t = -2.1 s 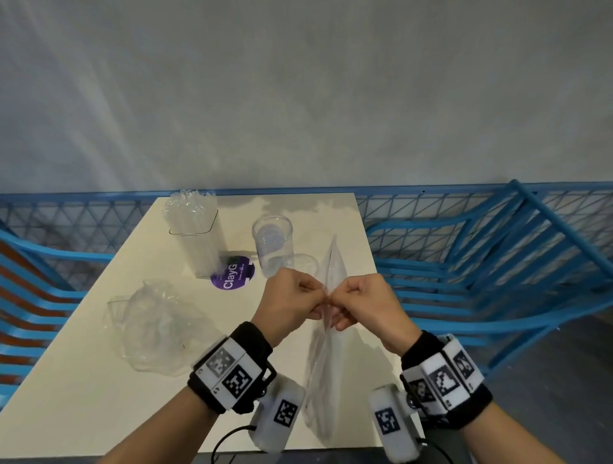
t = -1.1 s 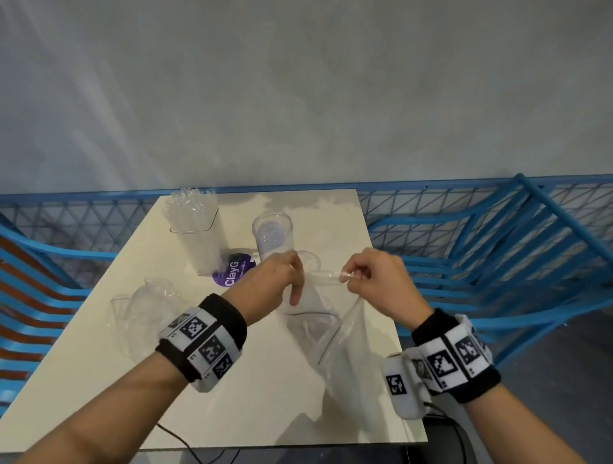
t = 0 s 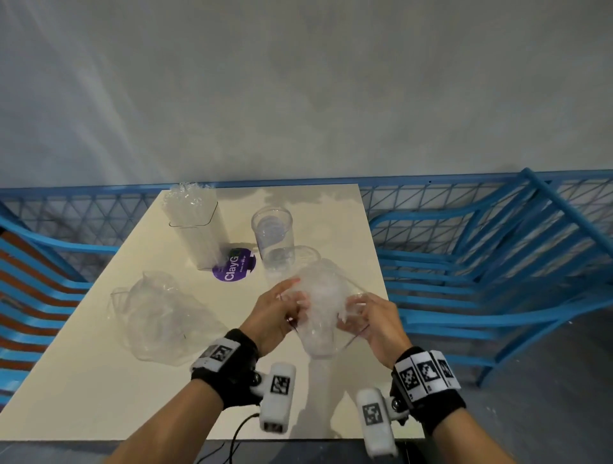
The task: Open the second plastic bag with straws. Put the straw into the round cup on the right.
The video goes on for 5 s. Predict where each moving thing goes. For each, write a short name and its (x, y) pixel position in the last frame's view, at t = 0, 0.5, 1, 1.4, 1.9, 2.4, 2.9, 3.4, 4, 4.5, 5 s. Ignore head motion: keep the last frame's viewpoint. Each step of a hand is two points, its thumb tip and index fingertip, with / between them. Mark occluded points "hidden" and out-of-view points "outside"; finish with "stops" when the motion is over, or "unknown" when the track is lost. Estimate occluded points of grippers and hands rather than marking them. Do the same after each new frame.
clear zip bag with purple seal: (326, 316) (327, 299) (313, 290) (294, 316) (292, 285) (268, 247) (268, 270) (271, 279) (270, 279) (263, 281) (269, 281)
bundle of wrapped straws: hidden hidden hidden hidden hidden hidden (282, 220) (285, 216) (280, 84) (269, 202) (259, 195)
left hand: (298, 315)/(303, 281) (300, 318)/(295, 269) (304, 313)/(275, 260) (287, 328)/(283, 281) (292, 308)/(289, 266) (277, 257)/(264, 235) (263, 280)/(259, 258) (260, 276)/(251, 250) (251, 278)/(246, 256) stops
right hand: (362, 314)/(347, 305) (370, 273)/(361, 279) (338, 287)/(329, 288) (310, 280)/(299, 289) (312, 274)/(302, 276) (267, 256)/(281, 223) (270, 219)/(273, 218) (272, 205)/(279, 203) (290, 61)/(293, 57) (256, 180)/(272, 185) (295, 128)/(288, 125)

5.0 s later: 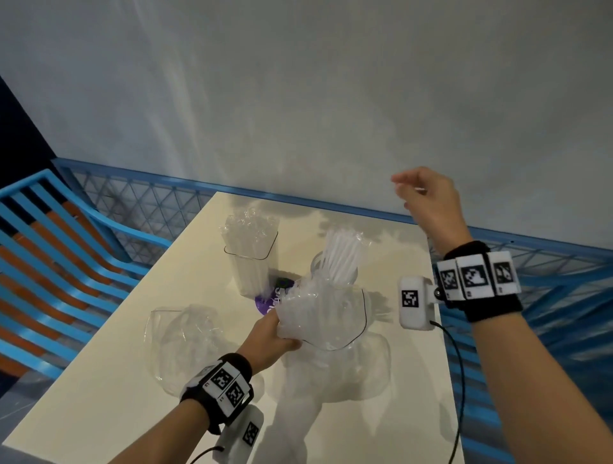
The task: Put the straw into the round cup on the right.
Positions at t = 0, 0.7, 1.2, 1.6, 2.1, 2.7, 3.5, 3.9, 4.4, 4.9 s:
clear zip bag with purple seal: (324, 349) (327, 361) (327, 365) (324, 361) (325, 365) (320, 368) (285, 415) (285, 425) (298, 418) (322, 375)
bundle of wrapped straws: hidden (359, 302) (378, 265) (386, 185) (356, 221) (336, 256) hidden hidden hidden hidden
single wrapped straw: hidden hidden hidden hidden (258, 306) (258, 306) (247, 306) (266, 283) (311, 227) hidden
left hand: (300, 343)/(298, 312) (311, 347)/(308, 312) (306, 345)/(304, 308) (305, 348)/(304, 311) (303, 350)/(303, 314) (290, 355)/(293, 321) (253, 400)/(259, 374) (256, 399)/(263, 377) (265, 394)/(271, 374) (286, 353)/(294, 330)
right hand: (399, 186)/(391, 179) (348, 291)/(359, 290) (381, 227)/(382, 222) (394, 126)/(405, 115) (360, 171)/(369, 164) (320, 230)/(336, 216) (275, 325)/(272, 317) (294, 328)/(290, 326) (325, 261)/(320, 262) (351, 251)/(351, 244)

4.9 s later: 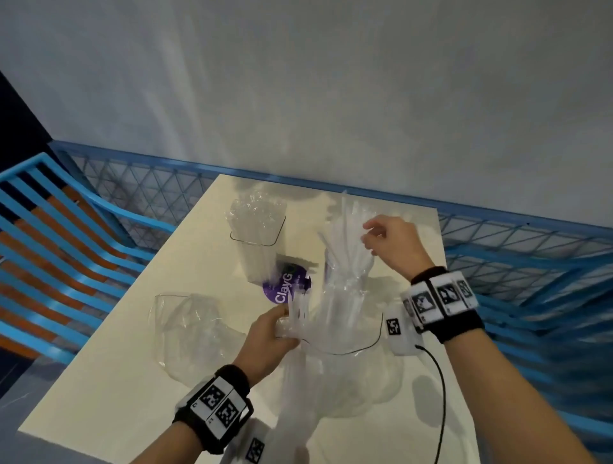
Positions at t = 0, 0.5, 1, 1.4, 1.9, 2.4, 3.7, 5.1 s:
clear zip bag with purple seal: (335, 364) (335, 334) (338, 340) (337, 348) (337, 349) (338, 350) (324, 349) (335, 358)
bundle of wrapped straws: hidden (343, 293) (381, 270) (437, 168) (360, 230) (355, 229) hidden hidden
left hand: (297, 342)/(306, 318) (321, 326)/(322, 303) (317, 327)/(319, 305) (313, 332)/(318, 305) (314, 334)/(318, 309) (310, 337)/(314, 308) (293, 340)/(298, 316) (308, 342)/(313, 320)
right hand: (364, 235)/(364, 228) (326, 314)/(338, 293) (378, 253)/(370, 256) (444, 140)/(457, 128) (352, 202)/(369, 183) (347, 204)/(352, 148) (336, 225)/(343, 200) (423, 134)/(423, 130)

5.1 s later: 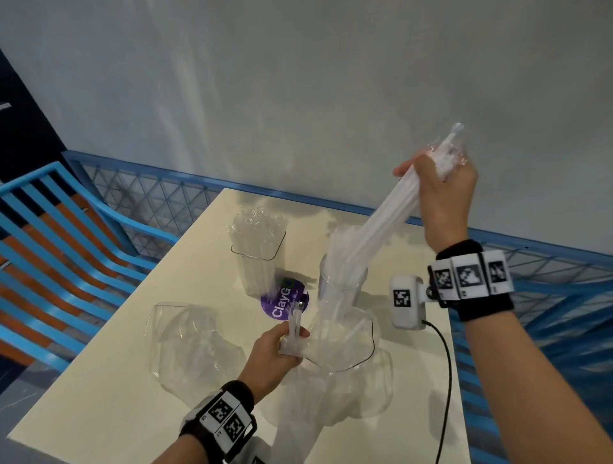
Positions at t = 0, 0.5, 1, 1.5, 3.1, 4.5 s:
clear zip bag with purple seal: (328, 375) (327, 377) (327, 376) (328, 374) (329, 345) (320, 388)
bundle of wrapped straws: (402, 201) (363, 233) (342, 242) hidden hidden hidden
left hand: (301, 358)/(307, 336) (296, 361)/(303, 340) (299, 357)/(305, 338) (300, 356)/(307, 337) (314, 345)/(321, 307) unknown
right hand: (416, 160)/(417, 157) (366, 198)/(383, 183) (330, 213)/(327, 198) (325, 252)/(321, 230) (337, 309)/(331, 306) unknown

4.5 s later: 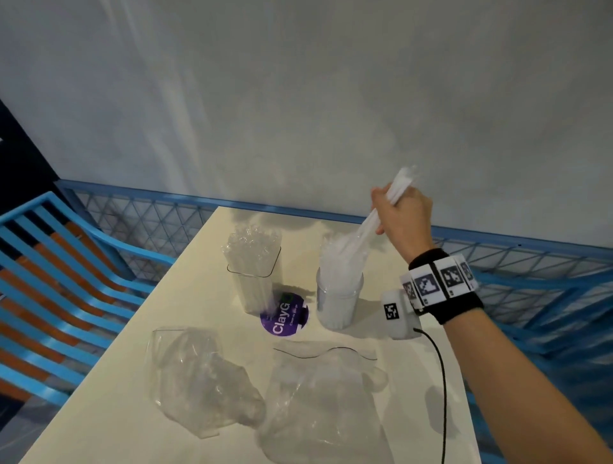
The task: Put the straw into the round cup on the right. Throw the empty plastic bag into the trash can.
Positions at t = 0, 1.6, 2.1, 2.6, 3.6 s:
clear zip bag with purple seal: (324, 407) (324, 407) (324, 407) (282, 396) (168, 366)

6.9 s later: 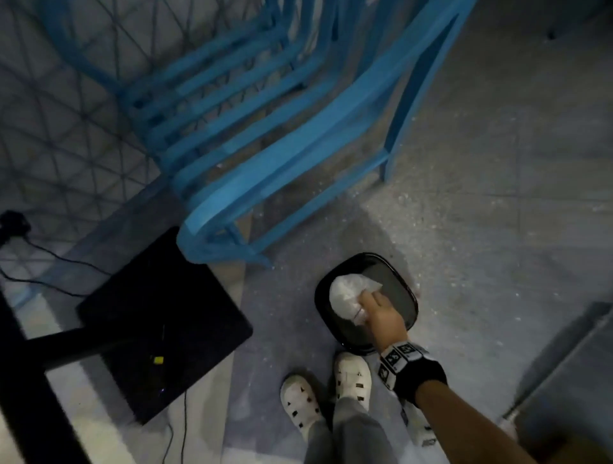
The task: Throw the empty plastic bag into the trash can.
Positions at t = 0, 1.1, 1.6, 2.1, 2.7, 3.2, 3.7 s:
black swing-lid trash can: (367, 302) hidden hidden hidden (336, 332) hidden hidden

